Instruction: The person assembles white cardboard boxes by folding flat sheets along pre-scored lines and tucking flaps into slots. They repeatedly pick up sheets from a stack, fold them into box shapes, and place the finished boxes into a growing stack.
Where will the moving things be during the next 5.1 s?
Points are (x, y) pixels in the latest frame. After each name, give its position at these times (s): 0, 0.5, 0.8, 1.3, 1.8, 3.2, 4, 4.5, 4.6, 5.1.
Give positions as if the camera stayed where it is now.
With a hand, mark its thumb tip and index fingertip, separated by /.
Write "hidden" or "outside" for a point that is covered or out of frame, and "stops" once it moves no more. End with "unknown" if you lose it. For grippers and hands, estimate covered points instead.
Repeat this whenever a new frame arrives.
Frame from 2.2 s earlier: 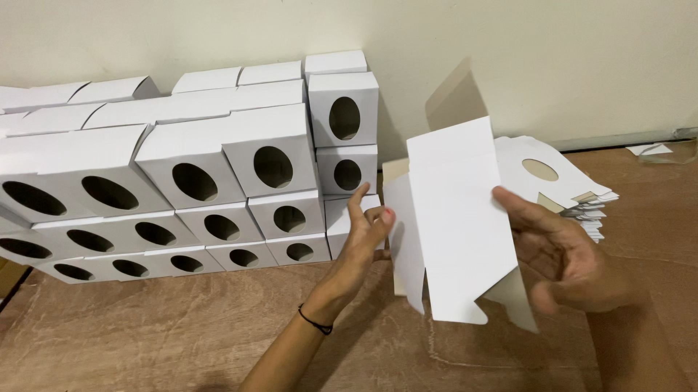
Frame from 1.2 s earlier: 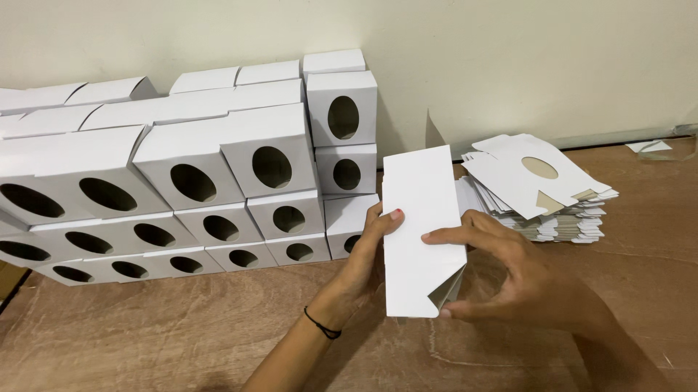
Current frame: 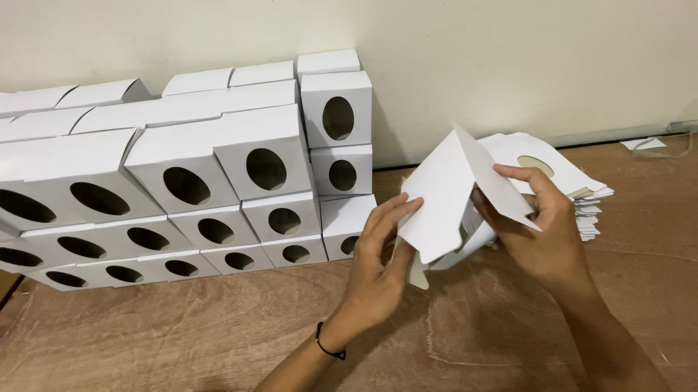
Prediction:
white cardboard box with oval window: (456, 201) (430, 198) (422, 201) (431, 196) (436, 200) (415, 213) (409, 204) (409, 208) stops
left hand: (412, 235)/(420, 202) (414, 236)/(368, 196) (403, 232)/(356, 182) (402, 230)/(348, 197) (386, 229)/(411, 277) (407, 226)/(415, 250) (413, 236)/(419, 241) (433, 251)/(424, 266) (433, 253)/(424, 271) (434, 257)/(433, 267)
right hand: (476, 201)/(490, 173) (473, 205)/(482, 179) (448, 229)/(470, 190) (436, 244)/(434, 265) (447, 247)/(451, 234) (458, 256)/(477, 224) (450, 246)/(452, 194) (448, 225)/(464, 216) (435, 235)/(451, 232) (468, 238)/(453, 240)

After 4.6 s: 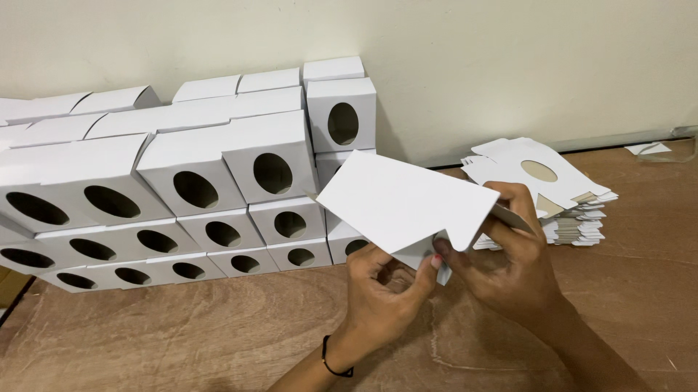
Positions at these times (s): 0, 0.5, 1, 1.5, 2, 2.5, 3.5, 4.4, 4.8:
white cardboard box with oval window: (414, 212) (416, 216) (429, 220) (454, 220) (444, 237) (435, 253) (449, 241) (463, 243) (461, 277)
left hand: (436, 257)/(427, 274) (437, 260)/(436, 270) (437, 273)/(436, 248) (368, 240)/(363, 169) (430, 267)/(427, 222) (404, 236)/(401, 194) (413, 233)/(412, 215) (429, 250)/(395, 270) (450, 294)/(446, 223)
right hand: (438, 239)/(454, 236) (471, 241)/(456, 244) (461, 259)/(455, 175) (481, 241)/(482, 172) (463, 250)/(459, 235) (441, 254)/(437, 242) (462, 234)/(460, 233) (480, 225)/(480, 224) (471, 239)/(464, 236)

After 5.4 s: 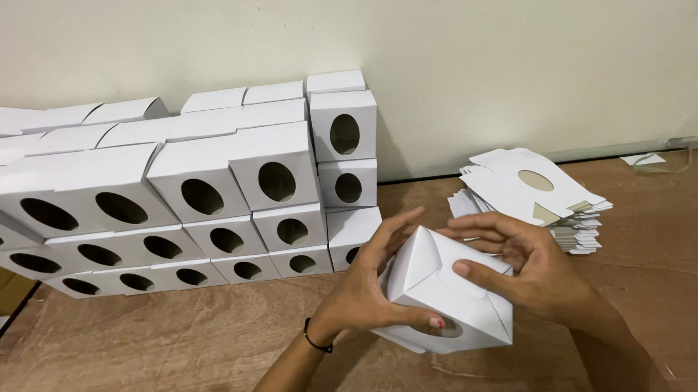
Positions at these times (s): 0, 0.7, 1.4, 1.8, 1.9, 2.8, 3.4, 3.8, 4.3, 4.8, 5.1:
white cardboard box with oval window: (447, 292) (419, 249) (428, 243) (428, 244) (430, 251) (445, 233) (452, 220) (446, 215) (454, 224) (428, 229) (425, 230)
left hand: (437, 326)/(423, 210) (415, 245)/(406, 264) (424, 251)/(429, 264) (421, 249)/(433, 251) (420, 250)/(436, 247) (428, 263)/(437, 244) (438, 284)/(446, 260) (419, 273)/(433, 260) (403, 289)/(370, 188) (432, 277)/(376, 182) (430, 286)/(375, 180)
right hand: (458, 268)/(450, 229) (475, 250)/(484, 244) (455, 268)/(464, 233) (444, 272)/(446, 246) (452, 276)/(443, 249) (445, 286)/(454, 205) (457, 315)/(491, 180) (439, 295)/(511, 189) (456, 284)/(526, 215) (447, 256)/(453, 210) (449, 266)/(442, 257)

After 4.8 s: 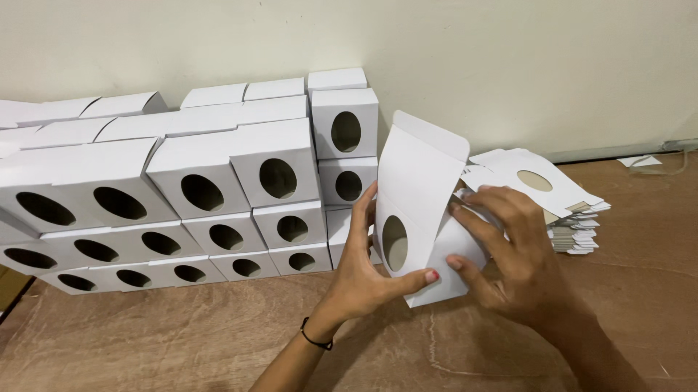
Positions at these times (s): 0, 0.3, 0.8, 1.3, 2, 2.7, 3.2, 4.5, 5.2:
white cardboard box with oval window: (431, 229) (428, 229) (427, 224) (437, 246) (446, 302) (446, 301) (435, 255) (419, 262) (428, 258)
left hand: (435, 277)/(378, 181) (433, 285)/(378, 180) (426, 282)/(378, 176) (416, 311)/(392, 186) (400, 336)/(438, 227) (403, 337)/(442, 230) (382, 251)/(408, 208) (386, 224)/(390, 217) (420, 244)/(417, 241)
right hand: (449, 255)/(456, 210) (451, 266)/(444, 257) (453, 263)/(462, 239) (504, 251)/(518, 185) (474, 258)/(465, 241) (465, 253)/(457, 268) (486, 224)/(460, 193) (520, 287)/(445, 244) (436, 243)/(429, 229)

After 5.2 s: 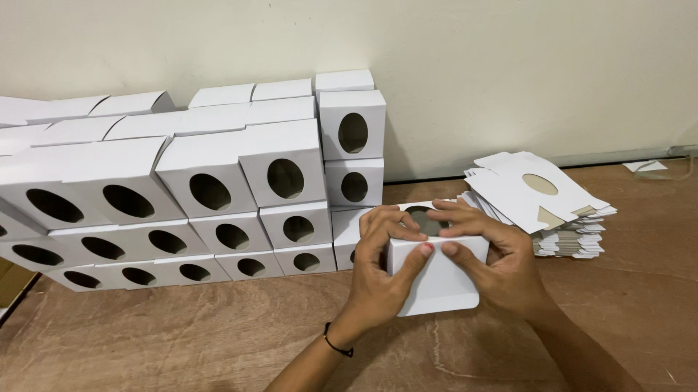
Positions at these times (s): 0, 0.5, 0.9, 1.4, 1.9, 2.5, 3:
white cardboard box with oval window: (434, 259) (413, 260) (435, 235) (431, 251) (431, 265) stops
left hand: (427, 245)/(424, 242) (394, 218)/(389, 224) (431, 259)/(409, 205) (412, 232)/(406, 214) (423, 242)/(419, 212) (437, 252)/(438, 216) (431, 250)/(434, 224)
right hand: (442, 244)/(435, 230) (430, 301)/(417, 271) (453, 253)/(440, 230) (447, 244)/(437, 229) (466, 248)/(449, 235) (455, 255)/(445, 236) (443, 260)/(444, 258)

